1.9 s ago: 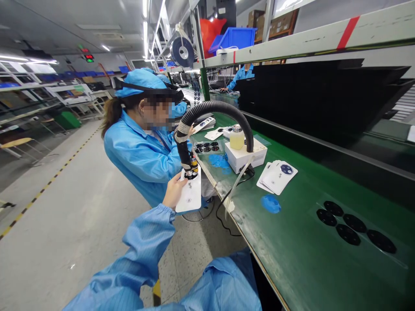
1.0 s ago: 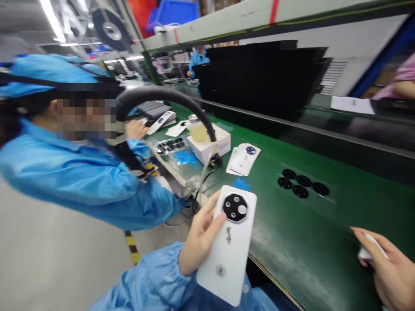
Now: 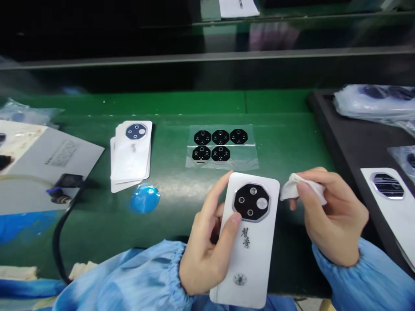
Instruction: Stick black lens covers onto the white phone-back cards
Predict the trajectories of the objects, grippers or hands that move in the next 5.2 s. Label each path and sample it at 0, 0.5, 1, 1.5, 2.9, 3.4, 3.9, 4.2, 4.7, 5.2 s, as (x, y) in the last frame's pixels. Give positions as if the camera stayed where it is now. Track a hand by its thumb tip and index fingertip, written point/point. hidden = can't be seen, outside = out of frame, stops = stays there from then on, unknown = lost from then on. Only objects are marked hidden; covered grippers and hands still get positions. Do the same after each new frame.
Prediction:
white phone-back card: (245, 239) (245, 233) (243, 229) (248, 231) (246, 243) (246, 239) (247, 243) (249, 245) (249, 247) (246, 241)
white wiping cloth: (301, 188) (298, 205) (289, 224) (263, 224) (293, 228) (263, 230) (262, 232) (267, 235) (309, 232) (280, 244)
left hand: (239, 211)/(230, 174) (240, 209)/(230, 174) (240, 209)/(232, 173) (240, 220)/(239, 179) (239, 215)/(235, 177) (240, 223)/(236, 184) (237, 227)/(233, 187) (241, 224)/(236, 185) (239, 219)/(231, 180) (238, 216)/(229, 177)
right hand: (296, 186)/(295, 179) (293, 189)/(297, 198) (272, 219)/(265, 213) (267, 221)/(250, 208) (275, 215)/(266, 210) (268, 229)/(249, 212) (270, 231)/(249, 216) (275, 227)/(255, 218) (286, 214)/(276, 214) (283, 229)/(260, 223)

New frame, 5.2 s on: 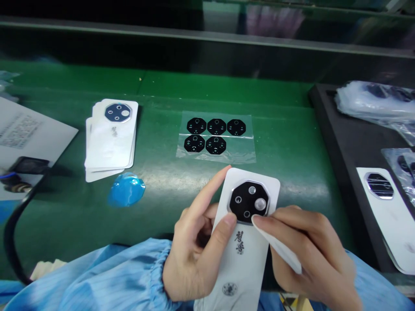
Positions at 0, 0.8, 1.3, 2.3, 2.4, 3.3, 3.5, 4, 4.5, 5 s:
white phone-back card: (241, 242) (238, 239) (239, 240) (241, 242) (240, 242) (243, 244) (243, 245) (244, 246) (247, 243) (244, 220)
white wiping cloth: (279, 245) (259, 237) (266, 239) (279, 240) (275, 240) (318, 230) (331, 227) (330, 221) (326, 218) (297, 169)
left hand: (233, 213)/(226, 169) (231, 214)/(226, 174) (232, 216)/(229, 175) (234, 212)/(225, 170) (234, 212)/(225, 171) (235, 211)/(225, 169) (235, 211)/(224, 169) (235, 211)/(226, 170) (238, 212)/(224, 168) (234, 195)/(227, 161)
right hand: (281, 228)/(258, 222) (265, 226)/(247, 221) (270, 227)/(250, 223) (276, 225)/(254, 219) (273, 229)/(252, 220) unknown

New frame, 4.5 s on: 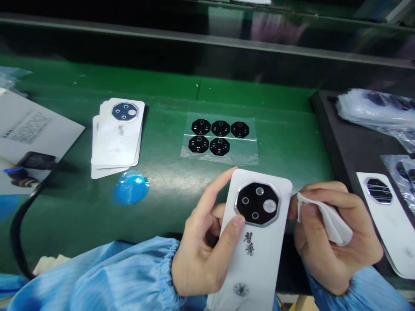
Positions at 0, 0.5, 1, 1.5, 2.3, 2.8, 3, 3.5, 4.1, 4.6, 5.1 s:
white phone-back card: (250, 243) (246, 220) stops
white wiping cloth: (328, 219) (300, 172) (265, 161) (266, 161) (278, 160) (278, 232) (275, 230) (271, 229) stops
black octagonal lens cover: (219, 147) (219, 147) (219, 145) (224, 146) (234, 167) (247, 192) (247, 192) (246, 190) stops
left hand: (243, 212)/(229, 169) (237, 196)/(231, 162) (227, 151)/(211, 141) (227, 150)/(216, 133) (235, 176)/(242, 154) (240, 203)/(257, 179) (240, 203)/(255, 179) (241, 201)/(255, 179) stops
right hand: (301, 200)/(304, 197) (286, 162)/(284, 160) (256, 157)/(251, 158) (257, 157)/(252, 158) (270, 157)/(262, 157) (278, 223)/(260, 220) (276, 221)/(258, 218) stops

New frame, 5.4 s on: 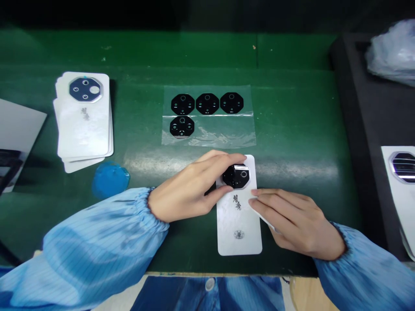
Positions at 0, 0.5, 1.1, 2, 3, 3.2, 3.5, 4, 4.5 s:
white wiping cloth: (265, 220) (264, 220) hidden hidden hidden hidden hidden (253, 208) (296, 170)
left hand: (231, 186)/(249, 160) (231, 186)/(250, 159) (232, 187)/(248, 143) (225, 182)/(248, 141) (228, 182)/(249, 140) (228, 182)/(250, 141) (227, 183)/(248, 139) (232, 187)/(241, 145) (238, 199)/(243, 148)
right hand: (272, 208)/(252, 203) (268, 208)/(251, 203) (270, 210)/(251, 204) (265, 211)/(251, 204) (266, 213)/(251, 204) (266, 213)/(251, 205) (267, 213)/(251, 204) (255, 200)/(240, 198) (276, 166)/(280, 135)

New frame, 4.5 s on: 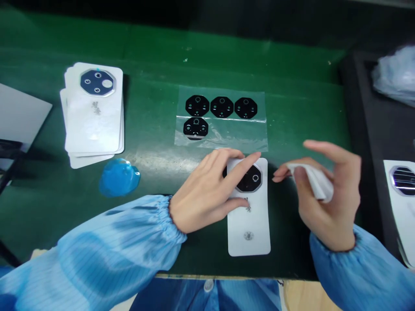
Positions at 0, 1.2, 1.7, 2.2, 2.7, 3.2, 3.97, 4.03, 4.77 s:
white phone-back card: (248, 207) (248, 223) (248, 226) (247, 226) (266, 163) (351, 103) outside outside outside
white wiping cloth: (314, 181) (290, 219) (290, 218) (290, 221) (305, 176) (381, 201) (266, 261) (270, 267) (338, 272)
black octagonal lens cover: (248, 178) (242, 184) (241, 188) (241, 189) (276, 129) (387, 55) outside outside outside
left hand: (251, 204)/(260, 155) (236, 166)/(242, 163) (230, 163)/(240, 157) (228, 161)/(241, 160) (255, 160)/(252, 136) (333, 97)/(323, 71) (414, 229)/outside (414, 235)/outside (393, 233)/outside
right hand: (292, 174)/(300, 146) (262, 215)/(259, 228) (263, 216)/(259, 230) (263, 221)/(257, 234) (291, 169)/(279, 173) (344, 204)/(322, 196) (264, 298)/(243, 257) (273, 301)/(245, 261) outside/(285, 238)

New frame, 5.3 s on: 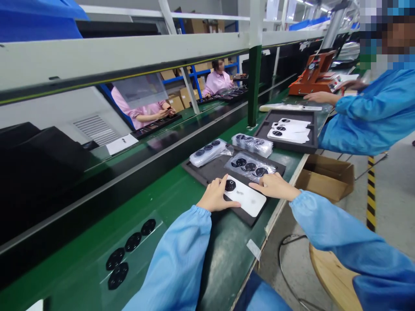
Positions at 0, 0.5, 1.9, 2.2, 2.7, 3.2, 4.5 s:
white phone-back card: (243, 195) (244, 194) (142, 187) (137, 166) (148, 168) (127, 182) (127, 182)
white wiping cloth: hidden hidden (181, 203) (175, 205) (179, 200) (183, 195) (172, 239)
black octagonal lens cover: (230, 185) (230, 185) (130, 180) (133, 163) (127, 170) (119, 179) (119, 179)
white phone-back card with blue film: hidden hidden hidden hidden hidden outside (171, 288)
left hand: (241, 206)/(229, 174) (241, 207)/(230, 176) (154, 179)/(151, 180) (151, 165)/(144, 168) (146, 160)/(138, 161) outside (152, 279)/(148, 265)
right hand: (252, 186)/(264, 190) (249, 194)/(251, 193) (166, 206)/(170, 202) (170, 208)/(169, 209) (170, 204)/(172, 202) (173, 199)/(176, 195) (175, 280)/(162, 248)

